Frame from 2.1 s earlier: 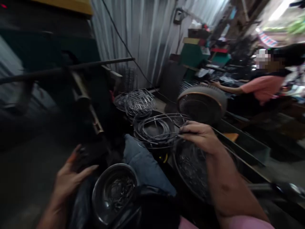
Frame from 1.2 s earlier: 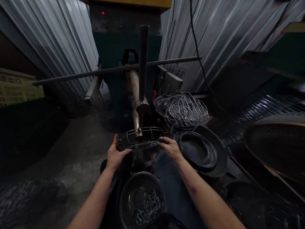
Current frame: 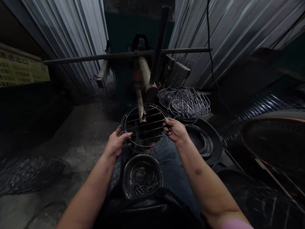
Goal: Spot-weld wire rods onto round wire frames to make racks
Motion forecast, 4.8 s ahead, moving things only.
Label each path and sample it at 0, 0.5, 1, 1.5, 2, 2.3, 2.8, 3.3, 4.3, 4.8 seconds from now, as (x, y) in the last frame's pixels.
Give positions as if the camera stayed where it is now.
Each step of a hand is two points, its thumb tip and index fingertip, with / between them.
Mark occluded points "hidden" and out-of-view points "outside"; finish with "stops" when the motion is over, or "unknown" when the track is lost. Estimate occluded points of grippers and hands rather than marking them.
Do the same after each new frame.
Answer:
round wire rack: (145, 127) (144, 126) (146, 126) (138, 119) (139, 118) (138, 115) (135, 115) (135, 115) (133, 112) (134, 110)
short wire rod: hidden hidden hidden (144, 178) (156, 147) (154, 123) (150, 126) (145, 124) (145, 120) (145, 117)
left hand: (132, 133)/(127, 127) (130, 132)/(124, 128) (130, 133)/(124, 129) (126, 125)/(119, 125) (126, 121)/(120, 119) (125, 119)/(118, 116) (122, 118)/(117, 114) (121, 118)/(116, 115) (118, 114)/(112, 111) (119, 111)/(115, 110)
right hand: (161, 117)/(165, 120) (168, 147)/(169, 141) (146, 183)/(142, 180) (144, 178)/(140, 177) (156, 149)/(154, 148) (155, 125)/(153, 124) (151, 128)/(149, 128) (146, 127)/(145, 127) (146, 121)/(146, 122) (146, 118)/(146, 119)

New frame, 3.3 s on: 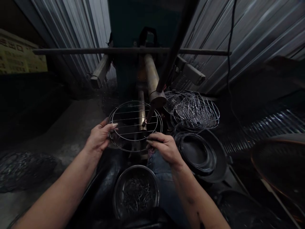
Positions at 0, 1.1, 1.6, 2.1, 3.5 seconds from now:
round wire rack: (135, 124) (133, 119) stops
short wire rod: (146, 137) (147, 130) (147, 127) (147, 127) hidden
left hand: (118, 126)/(113, 120) (115, 120)/(109, 115) (116, 116)/(112, 114) (116, 115)/(113, 113) (116, 115)/(110, 114)
right hand: (147, 142)/(146, 141) (148, 133)/(147, 132) (148, 129)/(148, 129) (148, 126)/(147, 127) (145, 149)/(141, 146)

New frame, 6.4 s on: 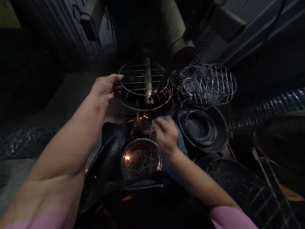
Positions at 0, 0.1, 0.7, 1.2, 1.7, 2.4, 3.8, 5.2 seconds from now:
round wire rack: (144, 85) (142, 83) (139, 86) (138, 88) (141, 85) (140, 80) (142, 83) (143, 82)
short wire rod: hidden hidden hidden (145, 155) (157, 107) (153, 101) (154, 98) hidden
left hand: (122, 77)/(118, 77) (121, 79)/(116, 79) (119, 86)/(111, 85) (119, 89)/(111, 90) (123, 90)/(113, 90) (125, 88)/(117, 89) (128, 84)/(120, 87) (130, 92)/(120, 94)
right hand: (152, 124)/(148, 123) (140, 154)/(137, 152) (138, 167)/(136, 163) (143, 157)/(144, 156) (161, 112)/(157, 111) (155, 103)/(153, 103) (157, 97)/(154, 101) (170, 119)/(165, 117)

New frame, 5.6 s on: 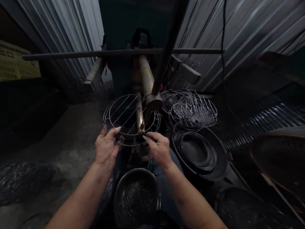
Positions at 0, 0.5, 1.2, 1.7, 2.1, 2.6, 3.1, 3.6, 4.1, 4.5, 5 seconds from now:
round wire rack: (132, 118) (130, 118) (132, 116) (132, 116) (133, 115) (134, 116) (133, 119) (125, 129) (124, 129) (126, 126) (128, 122)
short wire rod: hidden hidden hidden hidden hidden hidden hidden hidden hidden (146, 150) (146, 134)
left hand: (121, 128)/(115, 127) (120, 126)/(113, 126) (121, 124)/(115, 124) (122, 122)/(114, 124) (123, 120)/(116, 122) (123, 120)/(116, 122) (115, 111)/(111, 113) (109, 133)/(103, 137) (108, 135)/(99, 136) (113, 133)/(106, 134) (114, 130)/(107, 128)
right hand: (145, 137)/(142, 136) (142, 138)/(141, 138) (145, 134)/(144, 133) (144, 132)/(143, 131) (144, 131)/(143, 131) (144, 132)/(144, 132) (146, 133)/(145, 133) (139, 183)/(138, 181) (142, 191)/(136, 190) (147, 155)/(144, 153) (146, 136)/(144, 135)

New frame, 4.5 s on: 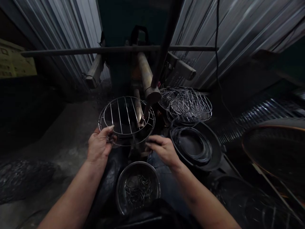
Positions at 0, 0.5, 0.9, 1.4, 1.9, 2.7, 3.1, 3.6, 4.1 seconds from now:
round wire rack: (127, 120) (128, 117) (129, 114) (130, 114) (133, 113) (130, 114) (129, 114) (132, 112) (134, 112)
short wire rod: (146, 142) (145, 128) (145, 124) (145, 121) (147, 122) hidden hidden hidden hidden
short wire rod: hidden hidden hidden hidden hidden (140, 157) (141, 125) (143, 126) (144, 124)
left hand: (114, 126)/(107, 128) (115, 124)/(108, 122) (116, 120)/(109, 120) (117, 117)/(111, 118) (118, 116)/(113, 118) (117, 118)/(110, 118) (118, 121)/(112, 119) (120, 118)/(114, 117) (122, 116)/(115, 116)
right hand: (147, 145)/(144, 144) (146, 129)/(144, 128) (146, 125)/(144, 125) (145, 122)/(145, 121) (148, 122)/(148, 122) (142, 158)/(136, 158) (142, 127)/(139, 128) (144, 127)/(143, 127) (145, 125)/(144, 125)

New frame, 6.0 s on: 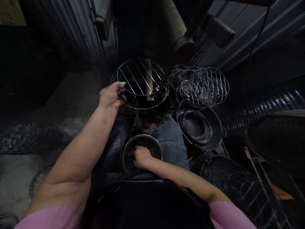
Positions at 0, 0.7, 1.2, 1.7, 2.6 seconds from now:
round wire rack: (140, 83) (142, 83) (142, 80) (144, 82) (145, 79)
short wire rod: hidden (158, 102) (154, 101) (154, 98) (156, 93)
left hand: (125, 84)/(118, 85) (130, 89)/(121, 91) (132, 88)/(121, 89) (132, 86)/(122, 89) (133, 81)/(123, 84)
right hand: (136, 161)/(135, 157) (160, 106)/(157, 105) (154, 103)/(151, 102) unknown

